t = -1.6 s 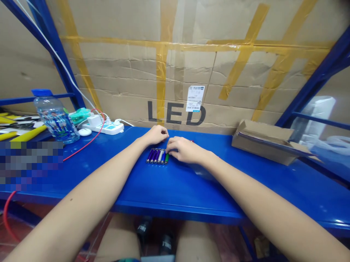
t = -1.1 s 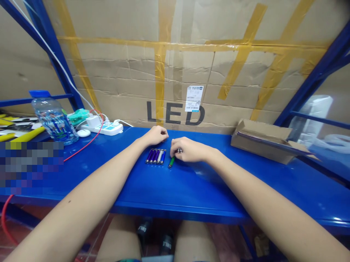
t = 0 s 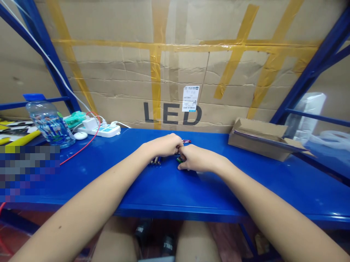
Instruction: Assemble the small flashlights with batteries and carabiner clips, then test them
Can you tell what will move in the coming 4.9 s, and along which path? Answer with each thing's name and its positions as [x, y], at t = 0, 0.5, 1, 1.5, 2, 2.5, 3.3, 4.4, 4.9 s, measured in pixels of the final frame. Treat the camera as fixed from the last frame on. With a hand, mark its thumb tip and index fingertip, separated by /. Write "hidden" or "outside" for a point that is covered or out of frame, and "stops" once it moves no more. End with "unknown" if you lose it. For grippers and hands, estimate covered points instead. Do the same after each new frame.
green mini flashlight: [180, 158] [195, 149] [196, 147] [193, 149] [192, 150] [193, 146] [192, 143] [193, 143] [194, 140]
silver button battery: hidden hidden hidden hidden [173, 154] [177, 140] [190, 141] hidden hidden
silver button battery: hidden hidden hidden hidden hidden hidden hidden [176, 150] [192, 139]
left hand: [175, 150]/[178, 155] [174, 151]/[175, 152] [171, 151]/[174, 153] [170, 152]/[171, 153] [169, 155]/[168, 155] [174, 142]/[175, 141] [188, 140]/[191, 143] [173, 150]/[171, 151] [191, 140]/[192, 141]
right hand: [180, 168]/[185, 164] [199, 155]/[201, 150] [200, 154]/[200, 148] [198, 155]/[195, 155] [195, 156]/[193, 155] [194, 153]/[194, 151] [192, 148]/[192, 148] [195, 146]/[189, 145] [194, 144]/[191, 144]

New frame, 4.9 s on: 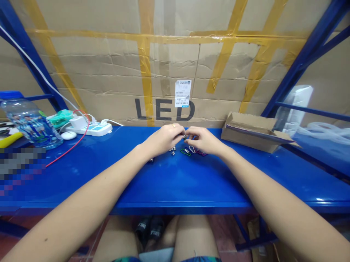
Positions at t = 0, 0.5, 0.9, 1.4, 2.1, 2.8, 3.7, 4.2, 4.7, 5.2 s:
green mini flashlight: [187, 136] [187, 135] [186, 136] [187, 135] [183, 133] [166, 122] [180, 134] stops
silver flashlight end cap: [173, 153] [173, 153] [173, 153] [173, 153] [173, 153] [173, 153] [185, 134] stops
silver button battery: hidden hidden [172, 148] [177, 137] hidden hidden hidden hidden hidden hidden
left hand: [183, 136]/[184, 137] [173, 137]/[176, 139] [169, 149]/[167, 150] [176, 138]/[177, 139] [182, 135]/[183, 134] [170, 122]/[175, 121] [183, 137]/[183, 136] [182, 135]/[181, 138] [182, 132]/[182, 140] [184, 136]/[182, 138]
right hand: [186, 140]/[183, 140] [187, 140]/[183, 138] [186, 141]/[182, 139] [187, 140]/[184, 138] [182, 140]/[183, 140] [176, 150]/[172, 151] [185, 134]/[186, 134] [184, 135]/[186, 136] [185, 134]/[188, 136] [184, 135]/[189, 137]

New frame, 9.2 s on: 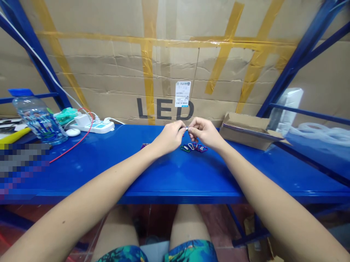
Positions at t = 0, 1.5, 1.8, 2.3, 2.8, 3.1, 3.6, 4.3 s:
green mini flashlight: [184, 128] [173, 126] [174, 127] [174, 128] [172, 124] [180, 132] stops
green carabiner clip: [185, 149] [184, 149] [183, 149] [183, 149] [185, 135] [187, 131] [185, 134] [187, 132]
left hand: [185, 129]/[185, 132] [180, 123]/[180, 130] [182, 125]/[182, 131] [182, 125]/[183, 132] [180, 123]/[178, 127] [185, 133]/[187, 133] [181, 129]/[183, 130] [179, 130]/[183, 133]
right hand: [185, 129]/[192, 130] [184, 150]/[182, 152] [184, 150]/[182, 153] [185, 150]/[182, 153] [184, 133]/[186, 136] [184, 133]/[189, 129] [186, 132]/[184, 132] [186, 132]/[190, 133]

